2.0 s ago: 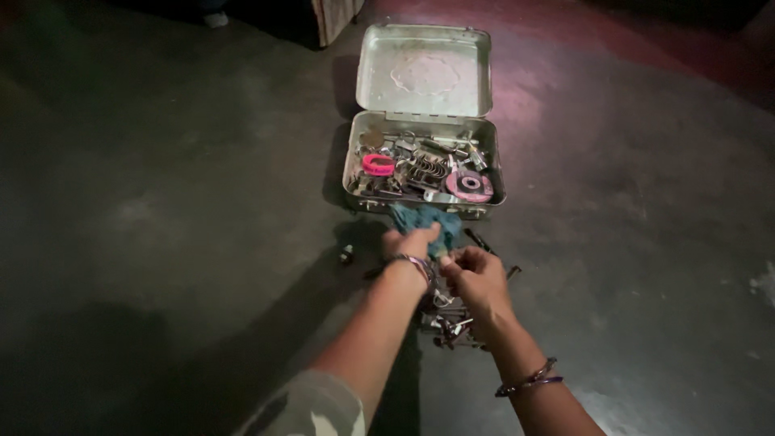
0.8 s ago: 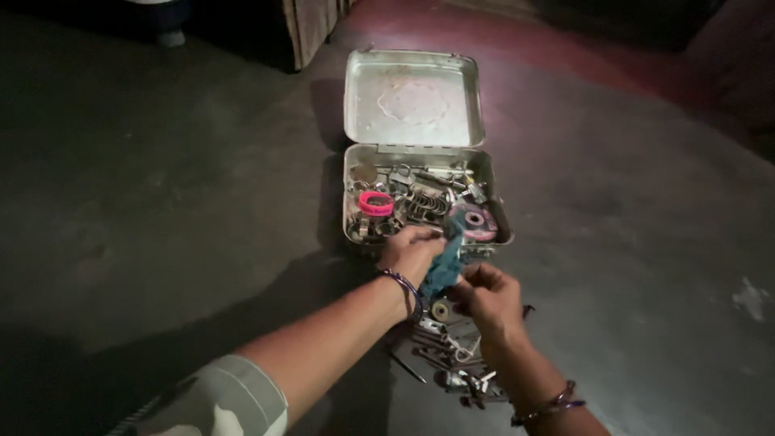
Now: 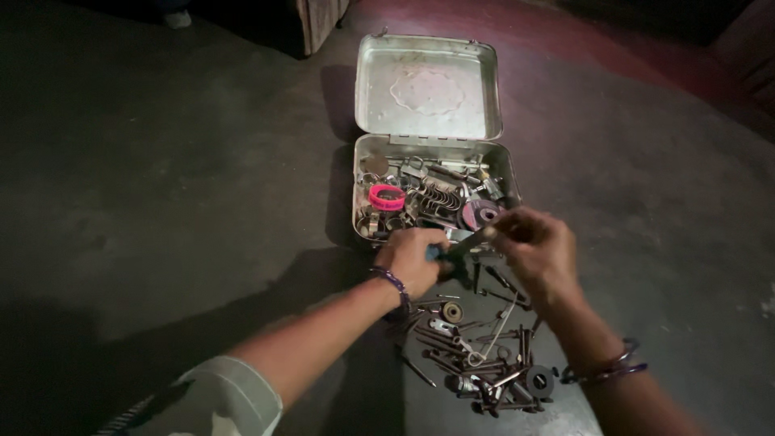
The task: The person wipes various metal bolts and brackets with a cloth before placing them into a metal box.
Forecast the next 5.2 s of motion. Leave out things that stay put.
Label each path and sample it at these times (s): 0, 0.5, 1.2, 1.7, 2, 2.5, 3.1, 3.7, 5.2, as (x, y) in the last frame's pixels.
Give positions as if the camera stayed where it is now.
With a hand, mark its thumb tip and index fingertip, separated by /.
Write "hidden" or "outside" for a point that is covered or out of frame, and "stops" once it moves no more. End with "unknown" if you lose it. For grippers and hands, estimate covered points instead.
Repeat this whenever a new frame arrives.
blue cloth: (443, 257) (439, 258) (415, 253) (348, 220) (340, 210) (358, 205) (432, 270) (509, 314) (571, 335)
flat metal strip: (470, 241) (456, 247) (461, 246) (391, 206) (362, 196) hidden hidden hidden hidden
large dark washer: (539, 381) (539, 381) (539, 381) (539, 381) (539, 381) (539, 381) (539, 381) hidden (594, 359)
left hand: (451, 266)/(446, 245) (443, 262)/(441, 246) (413, 245)/(412, 235) (340, 207)/(338, 207) (334, 199)/(328, 197) (352, 193)/(348, 190) (432, 253)/(424, 245) (504, 300)/(485, 293) (574, 337)/(572, 327)
right hand: (492, 234)/(491, 226) (472, 247)/(470, 242) (465, 251)/(463, 243) (396, 228)/(406, 223) (369, 201)/(371, 195) (378, 199)/(381, 191) (478, 288)/(478, 274) (540, 372)/(533, 347) (588, 316)/(540, 304)

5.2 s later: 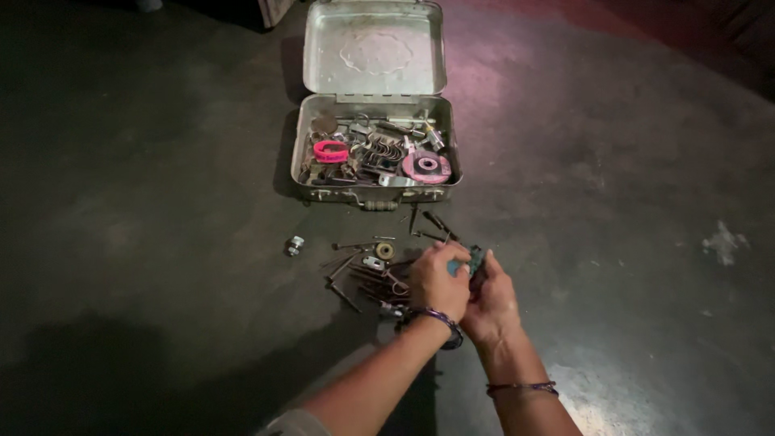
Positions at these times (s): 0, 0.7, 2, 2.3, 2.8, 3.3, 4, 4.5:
blue cloth: (465, 263) (429, 261) (455, 242) (452, 244) (459, 252) (457, 254) (451, 239) (437, 232)
large dark washer: (477, 280) (475, 293) hidden hidden hidden hidden hidden (455, 231)
left hand: (468, 265)/(466, 256) (429, 236)/(431, 236) (457, 249)/(453, 232) (452, 250)/(445, 242) (455, 262)/(452, 250) (459, 253)/(458, 245) (442, 241)/(439, 233) (428, 205)/(429, 206)
right hand: (489, 249)/(448, 242) (478, 252)/(450, 266) (471, 243)/(456, 239) (466, 251)/(449, 245) (469, 252)/(450, 250) (473, 242)/(449, 245) (455, 235)/(439, 232) (472, 221)/(447, 219)

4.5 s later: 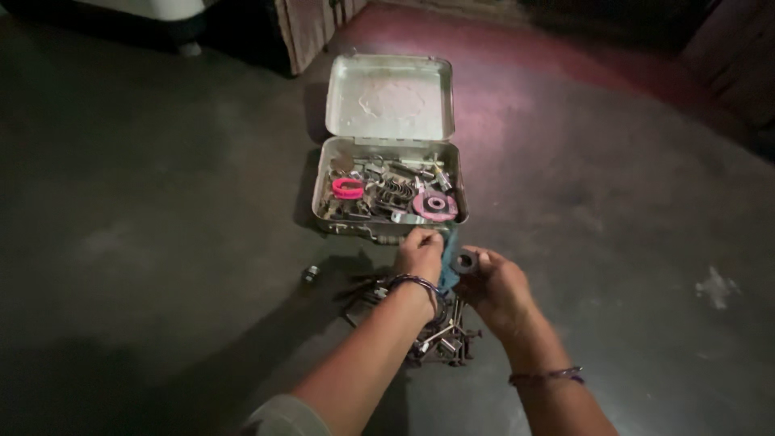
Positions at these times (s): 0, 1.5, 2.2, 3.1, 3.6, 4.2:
blue cloth: (448, 262) (346, 173) (423, 189) (381, 223) (403, 236) (385, 262)
left hand: (440, 236)/(441, 237) (351, 176)/(344, 161) (427, 198)/(422, 176) (384, 224)/(377, 210) (405, 238)/(399, 221) (362, 235)/(364, 234)
right hand: (482, 252)/(458, 250) (362, 145)/(346, 164) (425, 148)/(391, 171) (398, 189)/(360, 216) (413, 187)/(375, 214) (383, 213)/(356, 208)

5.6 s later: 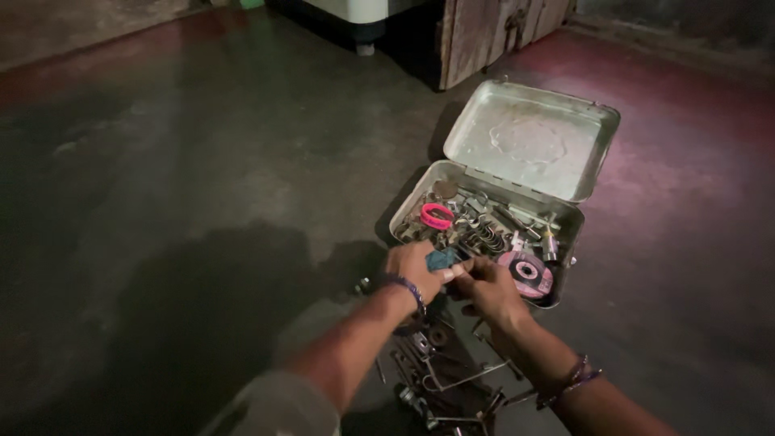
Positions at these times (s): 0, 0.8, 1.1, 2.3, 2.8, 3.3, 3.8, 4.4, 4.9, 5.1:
blue cloth: (441, 259) (427, 203) (425, 195) (427, 197) (430, 196) (429, 272) (421, 313) (419, 292) (431, 295) (426, 300)
large dark washer: hidden (453, 218) (451, 210) (445, 184) stops
left hand: (455, 272)/(437, 258) (420, 210)/(426, 196) (419, 204)/(420, 190) (422, 204)/(420, 187) (421, 198)/(421, 187) (420, 264)/(437, 256) (423, 303)/(428, 289) (428, 291)/(424, 274) (434, 303)/(440, 290) (428, 308)/(434, 294)
right hand: (455, 268)/(456, 275) (457, 209)/(459, 213) (447, 191)/(450, 191) (452, 193)/(445, 183) (444, 201)/(442, 192) (446, 314)/(455, 302) (438, 320)/(454, 312) (439, 300)/(427, 289) (458, 284)/(443, 307) (454, 282)/(439, 315)

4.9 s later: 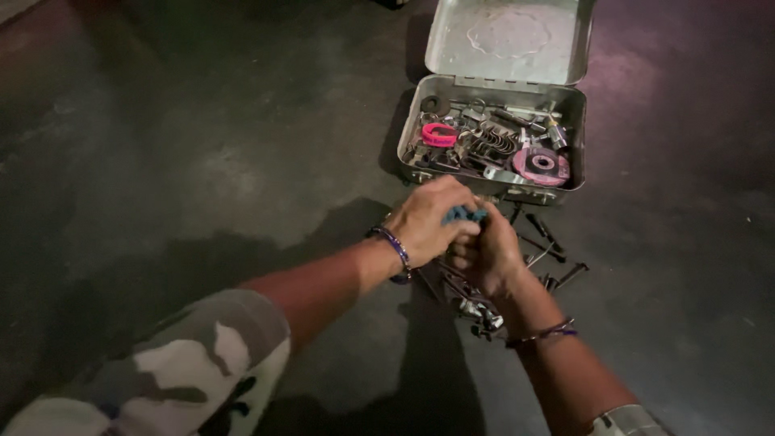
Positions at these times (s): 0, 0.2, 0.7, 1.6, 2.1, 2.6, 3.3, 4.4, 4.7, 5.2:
blue cloth: (463, 216) (457, 223) (465, 240) (456, 199) (452, 187) (454, 197) (458, 211) (468, 180) (463, 192) (448, 187)
left hand: (467, 223)/(471, 208) (462, 230)/(465, 214) (476, 239)/(477, 231) (442, 216)/(466, 182) (453, 186)/(453, 181) (459, 237)/(466, 236) (456, 199)/(463, 196) (468, 204)/(473, 152) (448, 197)/(473, 169) (433, 201)/(458, 171)
right hand: (481, 199)/(473, 226) (477, 198)/(471, 236) (465, 184)/(462, 233) (474, 201)/(459, 194) (456, 184)/(444, 191) (469, 202)/(448, 213) (459, 192)/(436, 190) (509, 164)/(471, 160) (501, 159)/(440, 168) (450, 191)/(434, 182)

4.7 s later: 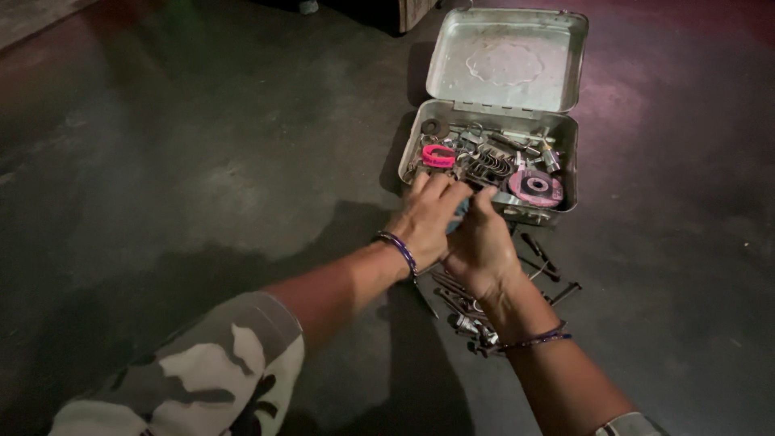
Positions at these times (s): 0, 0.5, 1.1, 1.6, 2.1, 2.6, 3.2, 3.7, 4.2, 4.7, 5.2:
blue cloth: (458, 214) (444, 209) (411, 166) (392, 142) (392, 143) (383, 132) (345, 207) (371, 198) (391, 230) (411, 261) (400, 251)
round brass-coloured ring: hidden hidden hidden (439, 148) (428, 132) (423, 131) (416, 130) stops
short shiny bolt with nut: hidden hidden hidden (339, 226) (339, 226) (339, 226) (360, 228) (378, 230) hidden hidden hidden
left hand: (443, 219)/(467, 193) (429, 222)/(453, 195) (417, 179)/(421, 155) (400, 138)/(392, 129) (397, 143)/(393, 134) (387, 141)/(387, 136) (354, 206)/(348, 192) (372, 200)/(369, 187) (415, 216)/(409, 213) (414, 186)/(414, 213) (407, 192)/(400, 216)
right hand: (493, 185)/(436, 191) (446, 213)/(430, 204) (440, 171)/(423, 174) (438, 139)/(438, 140) (420, 124)/(425, 123) (415, 135)/(414, 126) (371, 261)/(349, 242) (398, 227)/(395, 232) (429, 206)/(406, 233) (423, 200)/(429, 227) (423, 196)/(419, 236)

